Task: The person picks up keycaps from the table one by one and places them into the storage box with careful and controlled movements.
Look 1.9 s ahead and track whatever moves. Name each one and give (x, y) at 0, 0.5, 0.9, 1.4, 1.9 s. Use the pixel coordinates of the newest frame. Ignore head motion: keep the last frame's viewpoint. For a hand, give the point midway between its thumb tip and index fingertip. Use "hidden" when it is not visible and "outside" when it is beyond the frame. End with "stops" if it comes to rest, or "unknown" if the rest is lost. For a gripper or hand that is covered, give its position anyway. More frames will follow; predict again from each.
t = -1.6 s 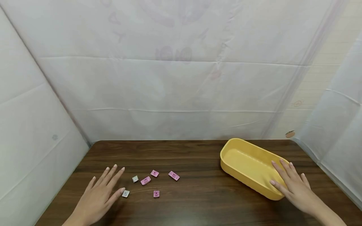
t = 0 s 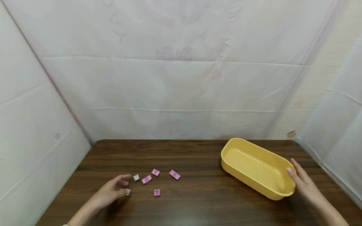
left hand: (125, 184) (126, 190) (125, 194) (126, 194) (128, 188)

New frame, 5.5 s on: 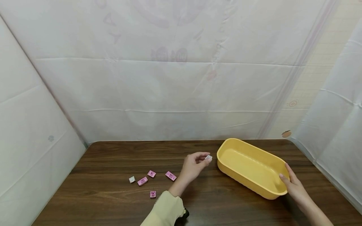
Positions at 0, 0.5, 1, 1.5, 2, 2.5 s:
white square keycap: (209, 158) (217, 157) (227, 155) (234, 155) (240, 158) (240, 160)
left hand: (207, 157) (215, 155) (225, 154) (232, 155) (239, 158) (239, 161)

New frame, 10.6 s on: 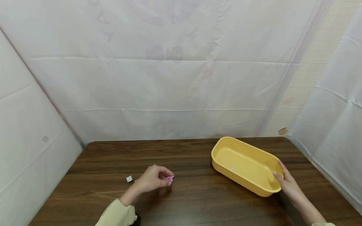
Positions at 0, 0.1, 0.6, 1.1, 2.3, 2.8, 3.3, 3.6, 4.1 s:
pink square keycap: (169, 180) (170, 178) (176, 175) (182, 171) (199, 165) (205, 162) (211, 158) (215, 157) (220, 154)
left hand: (167, 181) (168, 180) (174, 176) (180, 172) (198, 166) (203, 162) (209, 158) (213, 157) (219, 155)

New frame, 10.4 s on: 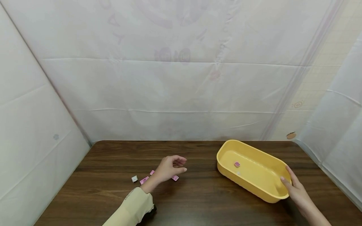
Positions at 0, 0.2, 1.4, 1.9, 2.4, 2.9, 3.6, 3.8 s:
long pink keycap: (175, 178) (175, 178) (174, 177) (175, 180) (174, 179) (176, 179) (181, 174) (183, 172)

